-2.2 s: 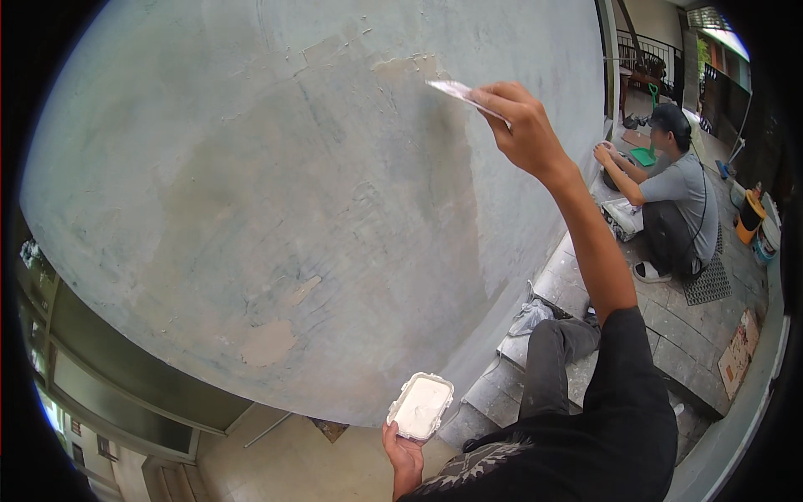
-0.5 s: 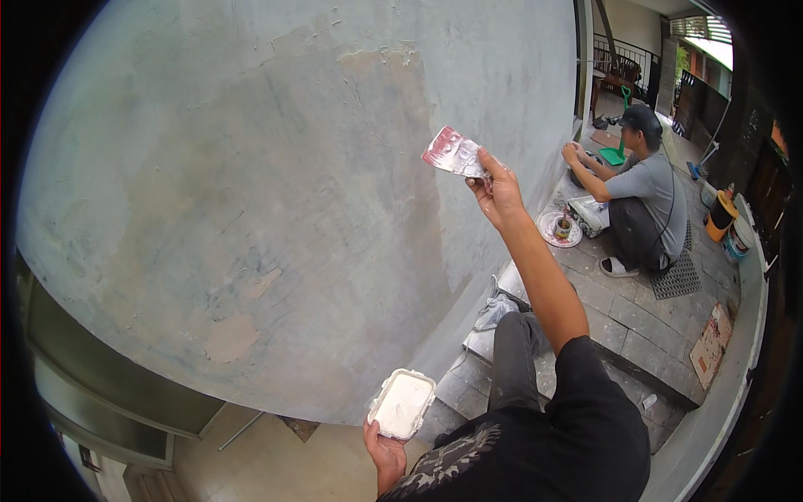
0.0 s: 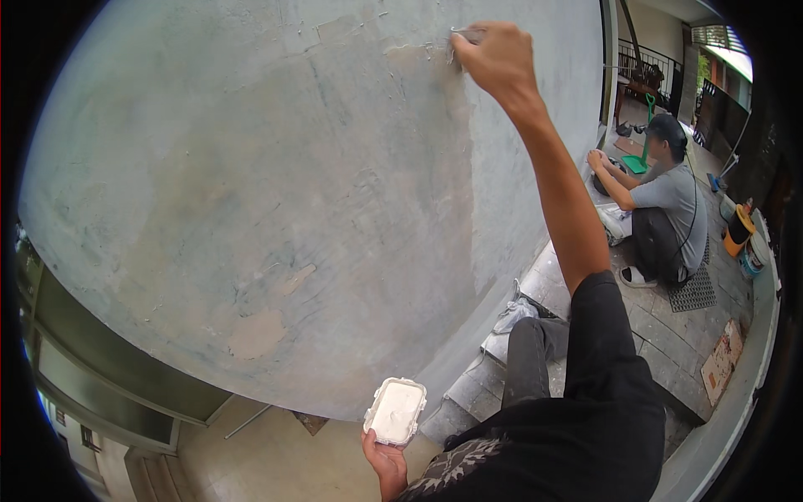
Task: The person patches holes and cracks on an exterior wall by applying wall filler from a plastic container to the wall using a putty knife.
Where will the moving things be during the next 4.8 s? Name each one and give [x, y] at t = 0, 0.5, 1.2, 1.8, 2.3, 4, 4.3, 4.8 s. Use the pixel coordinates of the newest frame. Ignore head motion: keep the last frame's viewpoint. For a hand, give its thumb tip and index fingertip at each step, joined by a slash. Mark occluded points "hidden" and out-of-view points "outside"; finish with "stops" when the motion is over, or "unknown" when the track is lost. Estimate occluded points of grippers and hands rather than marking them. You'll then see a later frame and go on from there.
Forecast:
red flat putty knife: [468, 39] [466, 37] [454, 65] [455, 87] [455, 92] [461, 98] [463, 50] [449, 59]
right hand: [458, 33]/[467, 34] [475, 10]/[481, 28] [463, 87]/[456, 77] [462, 110]/[452, 99] [463, 109]/[454, 97] [468, 117]/[456, 106] [480, 76]/[469, 60] [477, 90]/[456, 73]

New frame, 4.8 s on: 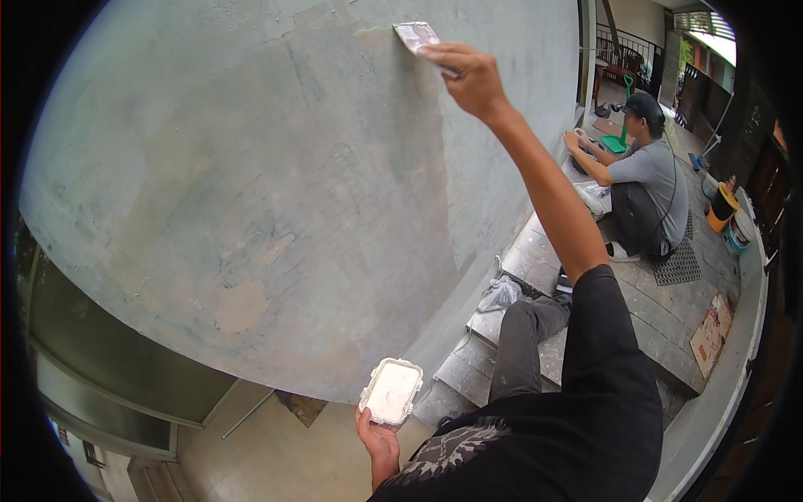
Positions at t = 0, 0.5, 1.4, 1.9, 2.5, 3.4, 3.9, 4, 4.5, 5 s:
red flat putty knife: [422, 41] [418, 33] [411, 30] outside [427, 22] [497, 197] [439, 325] [437, 332] [449, 347] [439, 366]
plastic container of wall filler: [391, 392] [400, 386] [395, 391] [398, 381] [398, 378] [414, 379] [412, 372] [414, 375] stops
left hand: [364, 411]/[365, 396] [372, 403]/[373, 388] [369, 410]/[370, 394] [371, 400]/[371, 384] [372, 396]/[372, 382] [388, 397]/[387, 382] [391, 392]/[387, 379] [393, 393]/[388, 380] [405, 391]/[395, 377] [416, 389]/[400, 374]
right hand: [449, 69]/[428, 54] [442, 58]/[421, 45] [416, 19]/[433, 35] outside [452, 51]/[434, 36] [524, 206]/[517, 213] [464, 331]/[456, 332] [463, 338]/[455, 336] [463, 340]/[468, 339] [445, 360]/[453, 354]

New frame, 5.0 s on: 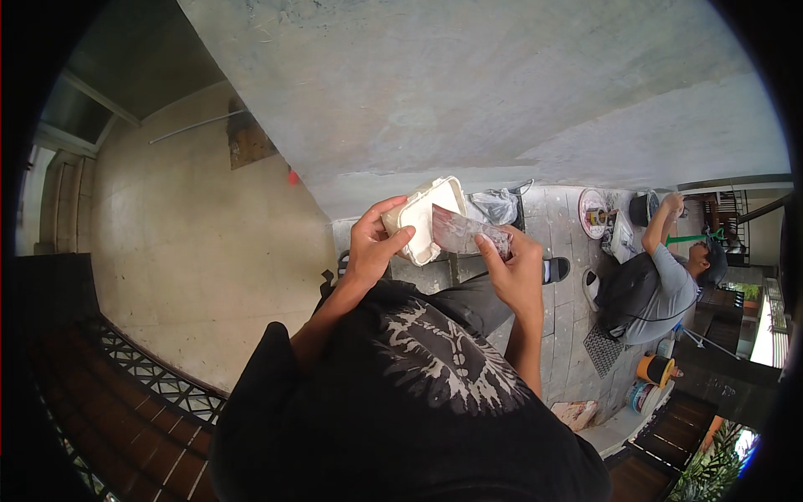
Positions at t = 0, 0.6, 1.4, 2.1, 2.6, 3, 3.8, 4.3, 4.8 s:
red flat putty knife: [465, 235] [449, 243] [484, 231] [460, 243] [455, 246] [482, 231] [509, 222] [512, 216] [524, 215]
left hand: [411, 232]/[404, 200] [415, 231]/[408, 203] [416, 237]/[409, 201] [417, 236]/[411, 203] [416, 232]/[407, 200] [399, 219]/[399, 199] stops
right hand: [481, 237]/[488, 238] [468, 239]/[467, 249] [500, 231]/[501, 238] [477, 242]/[477, 251] [479, 251]/[472, 256] [504, 247]/[497, 248] [524, 241]/[518, 244] [527, 236]/[520, 239] [540, 238]/[533, 243]

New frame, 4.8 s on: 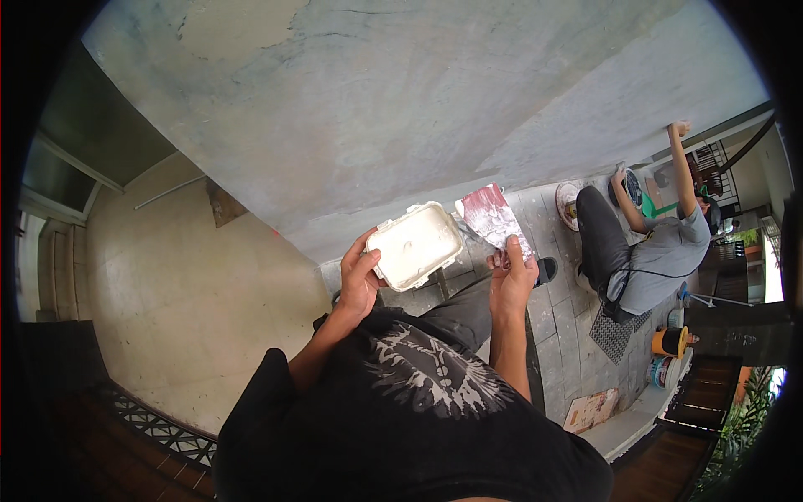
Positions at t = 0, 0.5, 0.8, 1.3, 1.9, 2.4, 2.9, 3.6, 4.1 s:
red flat putty knife: [493, 220] [492, 234] [488, 230] [479, 227] [487, 216] [460, 233] [501, 225] [522, 227] [695, 122]
plastic container of wall filler: [415, 246] [412, 239] [413, 241] [417, 247] [415, 239] [403, 246] [427, 229] [435, 224] [400, 235]
left hand: [374, 251]/[378, 227] [372, 248]/[375, 224] [376, 250]/[378, 224] [387, 258]/[384, 229] [379, 246]/[380, 224] [373, 251]/[381, 223] [387, 231]/[393, 207] [396, 227]/[402, 204] [366, 243]/[371, 221]
right hand: [513, 237]/[508, 244] [509, 249]/[504, 253] [505, 245]/[500, 247] [498, 243]/[495, 243] [511, 238]/[504, 235] [477, 243]/[469, 249] [515, 248]/[508, 251] [538, 252]/[532, 250] [700, 163]/[693, 154]

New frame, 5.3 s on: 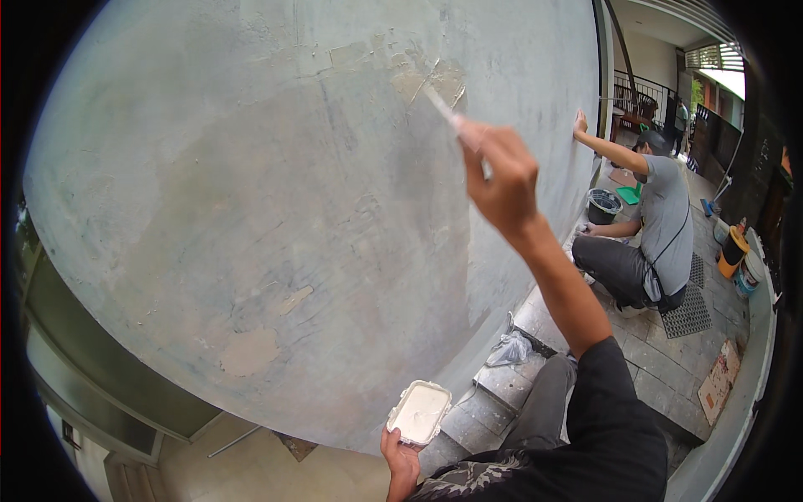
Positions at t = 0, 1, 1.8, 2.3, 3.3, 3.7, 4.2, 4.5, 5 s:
red flat putty knife: [448, 113] [435, 71] [461, 95] [448, 130] [475, 134] [454, 46] [431, 44] [434, 116] [407, 111]
plastic container of wall filler: [419, 413] [426, 407] [425, 409] [425, 412] [429, 407] [432, 403] [428, 404] [430, 408] [426, 412]
right hand: [467, 140]/[462, 121] [432, 71]/[444, 87] [483, 122]/[470, 104] [478, 135]/[463, 127] [500, 137]/[487, 127] [483, 61]/[469, 47] [457, 59]/[442, 46] [459, 131]/[447, 127] [428, 143]/[412, 136]

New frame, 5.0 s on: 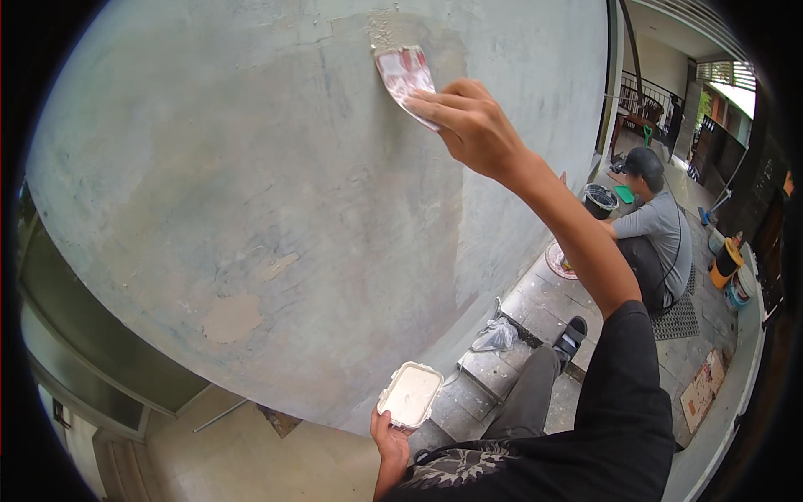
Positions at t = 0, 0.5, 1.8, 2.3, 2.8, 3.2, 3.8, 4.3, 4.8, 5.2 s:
red flat putty knife: [409, 82] [412, 18] [411, 4] [394, 25] [399, 83] [379, 33] [362, 52] [422, 4] [367, 42] [345, 80]
right hand: [429, 116]/[412, 108] [441, 36]/[428, 28] [437, 14]/[427, 6] [426, 51]/[407, 36] [430, 102]/[411, 90] [401, 56]/[380, 41] [383, 84]/[356, 70] [403, 9]/[394, 5] [409, 58]/[389, 45] [367, 107]/[351, 103]

